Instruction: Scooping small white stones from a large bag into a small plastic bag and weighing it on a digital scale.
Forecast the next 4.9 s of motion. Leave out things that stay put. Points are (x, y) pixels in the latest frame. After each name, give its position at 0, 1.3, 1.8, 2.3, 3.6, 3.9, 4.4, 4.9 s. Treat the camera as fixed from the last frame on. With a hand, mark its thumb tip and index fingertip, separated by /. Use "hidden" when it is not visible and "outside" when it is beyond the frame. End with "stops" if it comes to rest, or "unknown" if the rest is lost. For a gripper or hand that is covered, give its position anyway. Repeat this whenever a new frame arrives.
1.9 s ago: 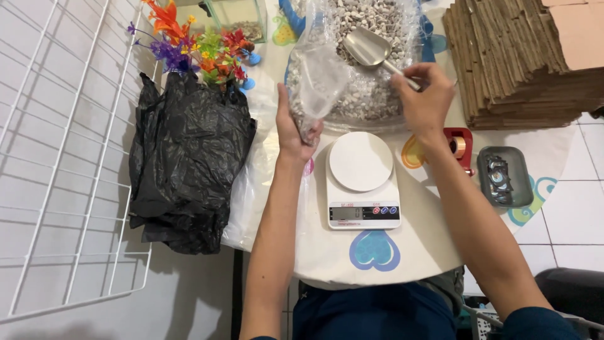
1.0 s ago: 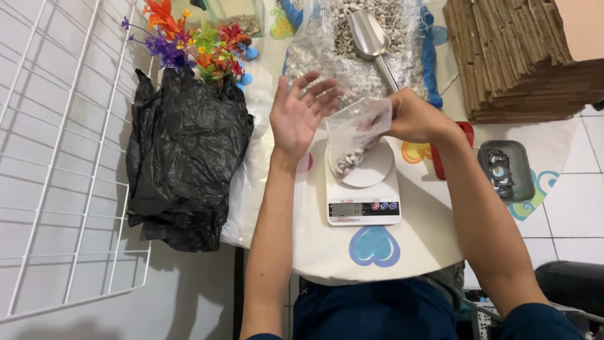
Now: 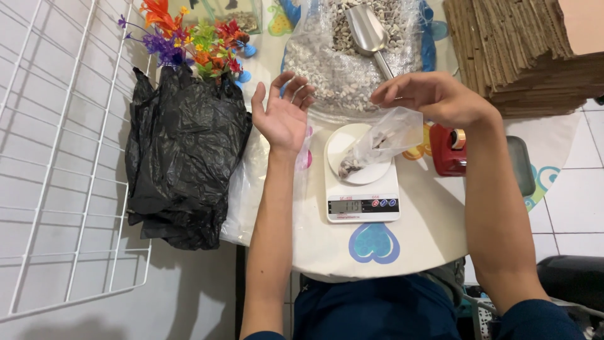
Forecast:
metal scoop: (369, 36) (369, 36) (369, 35) (370, 33) (368, 31) (384, 23) (355, 49) (376, 23)
small clear plastic bag of stones: (377, 143) (327, 108) (304, 94) (299, 93) (296, 91) (303, 89) stops
left hand: (259, 84)/(289, 74) (300, 76)/(338, 78) (279, 86)/(296, 82) (269, 81)/(287, 72) (269, 81)/(291, 73) (267, 85)/(276, 81) (268, 90)/(275, 91) (267, 89)/(284, 87)
right hand: (417, 116)/(390, 102) (346, 105)/(329, 69) (399, 49)/(405, 41) (397, 35)/(404, 27) (406, 49)/(411, 41) (431, 41)/(436, 33) (416, 44)/(427, 31) (429, 29)/(443, 24)

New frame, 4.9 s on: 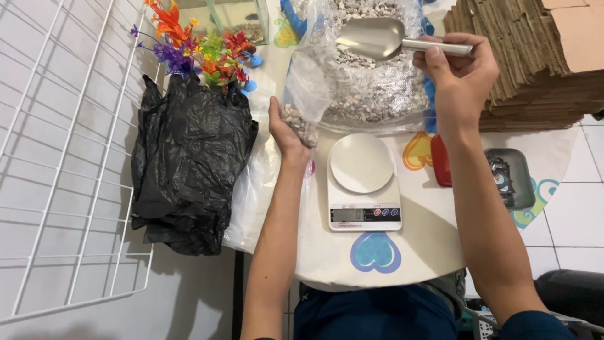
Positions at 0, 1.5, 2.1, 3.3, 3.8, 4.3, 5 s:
small clear plastic bag of stones: (305, 100) (371, 131) (369, 130) (366, 133) stops
left hand: (272, 98)/(288, 97) (361, 148)/(350, 141) (267, 99)/(316, 101) (300, 96)/(327, 103) (329, 108)/(345, 114) (298, 95)/(323, 105) (273, 94)/(305, 99)
right hand: (431, 46)/(444, 42) (387, 145)/(383, 130) (432, 121)/(403, 101) (376, 135)/(375, 123) (377, 148)/(378, 136) (419, 142)/(383, 112) (421, 137)/(386, 102)

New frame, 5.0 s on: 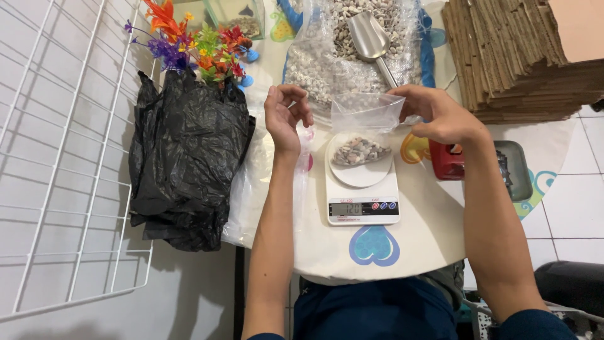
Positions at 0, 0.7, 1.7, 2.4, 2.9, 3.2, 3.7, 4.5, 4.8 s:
small clear plastic bag of stones: (363, 130) (361, 128) (361, 135) (376, 155) (373, 159) (354, 117) (357, 110) (360, 123) (373, 150)
left hand: (270, 89)/(302, 93) (357, 127)/(344, 127) (372, 139)/(361, 140) (381, 152)/(367, 161) (372, 154)/(356, 160) (358, 114)/(344, 134) (355, 108)/(338, 130) (345, 116)/(328, 134) (359, 134)/(349, 144)
right hand: (419, 130)/(383, 95) (373, 127)/(375, 118) (375, 115)/(386, 95) (411, 89)/(401, 90) (384, 128)/(389, 119) (386, 101)/(389, 84) (380, 103)/(390, 82) (440, 75)/(429, 110) (408, 129)/(386, 102)

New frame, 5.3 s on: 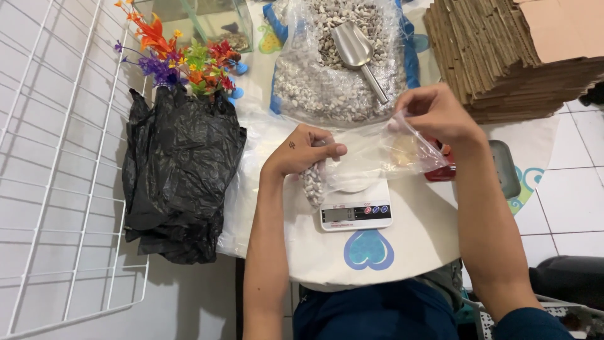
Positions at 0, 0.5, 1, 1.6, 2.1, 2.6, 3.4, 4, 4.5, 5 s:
small clear plastic bag of stones: (366, 159) (358, 116) (344, 104) (357, 96) (358, 106) (364, 147) (356, 177) (354, 158) (350, 102) (353, 113)
left hand: (347, 150)/(337, 159) (336, 124)/(325, 143) (331, 105)/(325, 126) (365, 133)/(353, 118) (373, 148)/(367, 134) (361, 172)/(358, 164) (355, 180)/(344, 188) (336, 185)/(327, 189) (354, 113)/(346, 142) (332, 119)/(339, 133)
right hand: (387, 133)/(391, 120) (445, 63)/(403, 66) (344, 133)/(342, 117) (356, 114)/(358, 113) (343, 131)/(347, 132) (408, 70)/(400, 106) (338, 139)/(365, 150) (422, 64)/(417, 112) (371, 95)/(363, 110) (381, 93)/(366, 105)

